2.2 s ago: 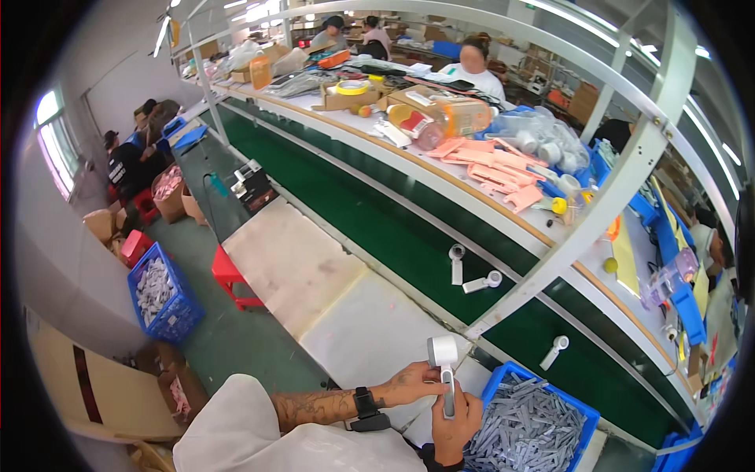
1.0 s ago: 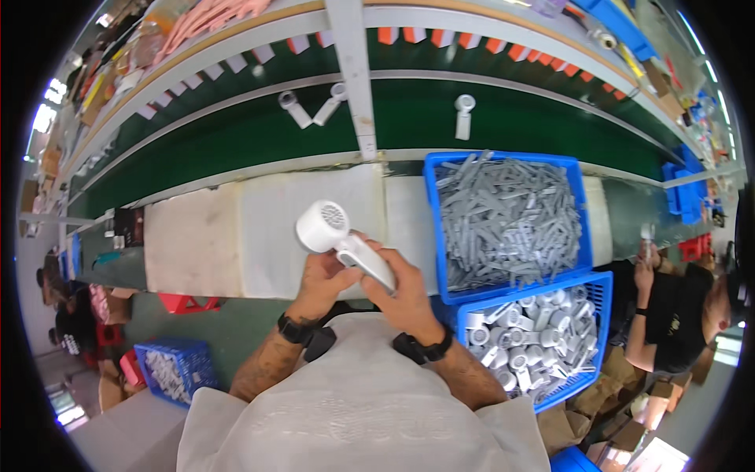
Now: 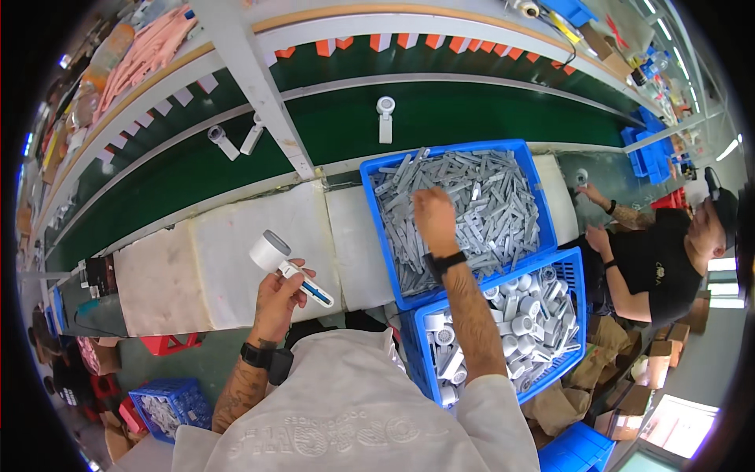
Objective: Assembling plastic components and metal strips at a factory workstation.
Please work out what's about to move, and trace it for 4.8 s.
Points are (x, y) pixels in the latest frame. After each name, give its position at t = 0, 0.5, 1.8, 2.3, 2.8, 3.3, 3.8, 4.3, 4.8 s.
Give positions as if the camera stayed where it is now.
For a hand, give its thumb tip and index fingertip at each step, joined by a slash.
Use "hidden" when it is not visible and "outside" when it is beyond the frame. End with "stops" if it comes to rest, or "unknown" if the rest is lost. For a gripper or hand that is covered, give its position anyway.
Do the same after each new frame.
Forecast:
white handheld fan: (285, 267) (292, 263) (305, 261) (323, 275) (306, 279) (221, 307) (241, 320) (265, 314) (315, 319)
gray strip: hidden (412, 212) (327, 276) (341, 290) (324, 292) (248, 323) (261, 333) (282, 319) hidden
left hand: (297, 276)/(303, 264) (302, 276)/(306, 259) (325, 281)/(321, 258) (335, 302)/(334, 277) (315, 297)/(315, 278) (239, 318)/(239, 302) (255, 334)/(255, 321) (262, 330)/(263, 319) (327, 329)/(316, 326)
right hand: (413, 203)/(416, 199) (418, 214)/(419, 201) (342, 289)/(328, 272) (328, 297)/(324, 271) (305, 298)/(305, 277) (253, 330)/(242, 315) (262, 343)/(265, 336) (276, 322)/(280, 319) (289, 297)/(301, 296)

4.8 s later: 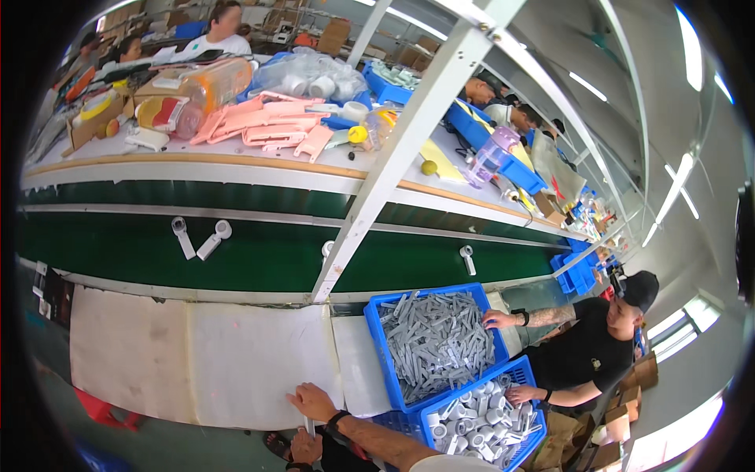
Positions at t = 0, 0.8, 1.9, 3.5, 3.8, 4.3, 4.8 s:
white handheld fan: (309, 426) (319, 422) (329, 406) (291, 421) (314, 436) (304, 388) (282, 387)
left hand: (318, 436)/(304, 434) (325, 431)/(317, 429) (336, 416)/(323, 415) (284, 416)/(308, 420) (295, 426)/(336, 430) (317, 404)/(299, 392) (274, 401)/(263, 380)
right hand: (288, 403)/(298, 404) (293, 390)/(303, 397) (296, 386)/(307, 388) (287, 390)/(278, 392) (310, 405)/(278, 404) (310, 387)/(291, 365) (284, 392)/(264, 366)

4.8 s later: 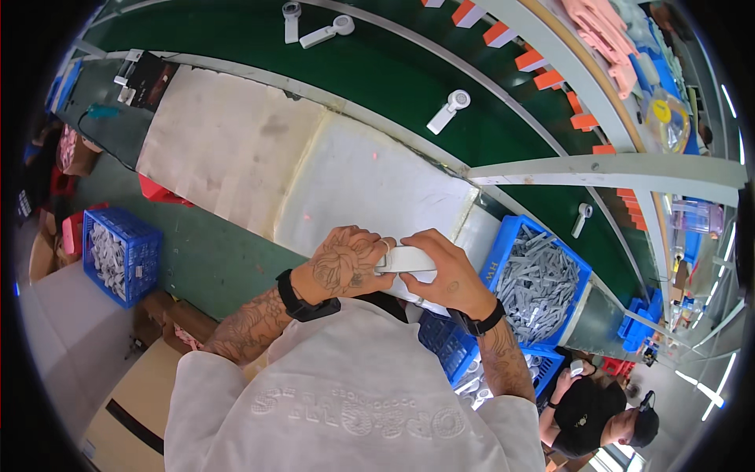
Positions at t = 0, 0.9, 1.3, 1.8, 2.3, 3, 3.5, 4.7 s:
white handheld fan: (401, 261) (488, 123) stops
white handheld fan: hidden hidden hidden (488, 352) (526, 362) (432, 283) (434, 287) (461, 281)
gray strip: hidden hidden hidden hidden hidden hidden (516, 268) (497, 309)
left hand: (386, 275)/(387, 246) (338, 265)/(338, 251) (367, 263)/(367, 257) (413, 310)/(409, 307) (487, 355)/(492, 340) (432, 281)/(437, 288) (432, 284)/(440, 292) (461, 300)/(464, 280)
right hand: (407, 277)/(407, 240) (429, 180)/(420, 180) (437, 301)/(433, 297) (486, 358)/(499, 351) (537, 370)/(530, 358) (522, 286)/(523, 280) (515, 269)/(515, 267) (500, 316)/(502, 302)

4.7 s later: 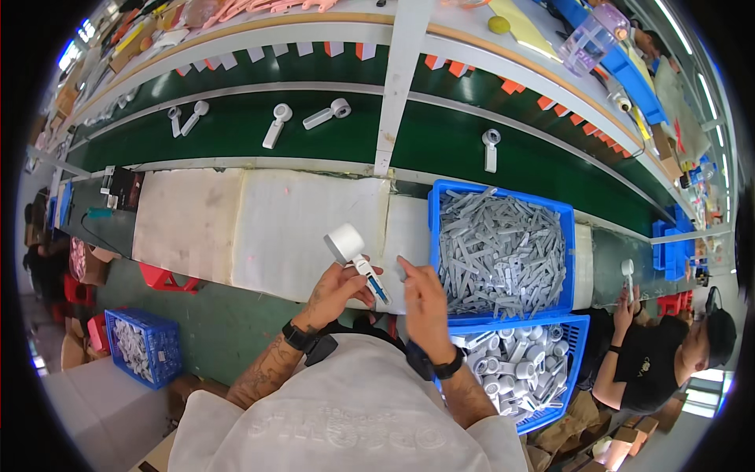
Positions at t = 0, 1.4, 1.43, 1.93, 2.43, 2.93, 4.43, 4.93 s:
white handheld fan: (357, 260) (397, 286) (401, 286) (354, 283) (311, 282) (329, 265) (369, 281) (306, 261)
gray strip: (401, 273) (406, 318) (408, 319) hidden hidden hidden hidden hidden
gray strip: hidden hidden hidden hidden hidden (489, 230) (379, 306) (324, 273)
left hand: (361, 277)/(366, 259) (399, 304)/(400, 292) (398, 308)/(400, 296) (356, 298)/(357, 276) (301, 281)/(320, 278) (320, 272)/(335, 263) (369, 302)/(370, 286) (317, 277)/(319, 271)
right hand: (409, 280)/(402, 263) (400, 304)/(402, 284) (398, 302)/(397, 285) (385, 271)/(377, 264) (490, 209)/(488, 208) (480, 226)/(478, 223) (365, 294)/(364, 270) (313, 284)/(313, 261)

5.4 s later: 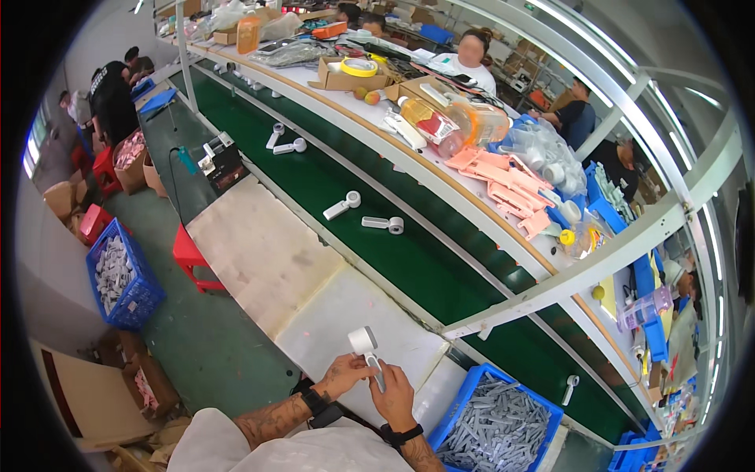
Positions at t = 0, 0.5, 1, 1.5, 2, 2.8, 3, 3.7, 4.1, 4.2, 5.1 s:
white handheld fan: (368, 354) (372, 350) (375, 349) (376, 353) (367, 337) (343, 339) (329, 331) (304, 320) (326, 363) (326, 380) (344, 400)
gray strip: (376, 373) (382, 373) (380, 369) (381, 364) (381, 359) (354, 356) (341, 345) (319, 336) (339, 364) hidden hidden
left hand: (375, 369)/(374, 363) (379, 367)/(377, 360) (379, 368)/(380, 358) (374, 363)/(376, 360) (373, 350)/(383, 342) (352, 356)/(356, 348) (340, 347)/(342, 339) (310, 327)/(312, 328) (304, 353)/(289, 349) (321, 380)/(307, 365) (345, 408)/(331, 402)
right hand: (373, 378)/(381, 362) (379, 376)/(388, 361) (383, 374)/(378, 365) (382, 371)/(394, 356) (379, 364)/(387, 348) (359, 363)/(353, 366) (349, 354)/(344, 354) (379, 288)/(380, 280) (350, 367)/(347, 355) (350, 373)/(344, 362) (333, 361)/(339, 368)

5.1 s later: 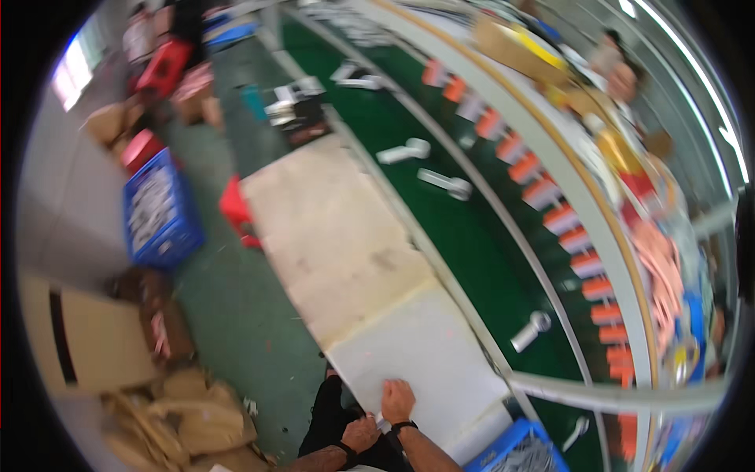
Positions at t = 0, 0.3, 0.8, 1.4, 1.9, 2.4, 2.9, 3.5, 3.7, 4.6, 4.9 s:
white handheld fan: (382, 422) (365, 425) (373, 422) (374, 418) (372, 419) (387, 410) (432, 405) (479, 425) (507, 416) (553, 383) (553, 383)
left hand: (379, 429)/(365, 417) (374, 427)/(369, 422) (378, 425)/(363, 418) (375, 424)/(361, 419) (371, 424)/(362, 420) (371, 399)/(381, 377) (431, 391)/(437, 369) (395, 375)/(393, 378) (370, 381)/(364, 382) (398, 397)/(391, 395) (416, 410)/(411, 407)
right hand: (385, 382)/(388, 389) (373, 399)/(377, 400) (368, 384)/(376, 391) (370, 380)/(374, 389) (374, 375)/(376, 386) (382, 415)/(395, 398) (419, 417)/(418, 408) (470, 426)/(463, 419) (503, 417)/(496, 412) (486, 449)/(484, 442) outside

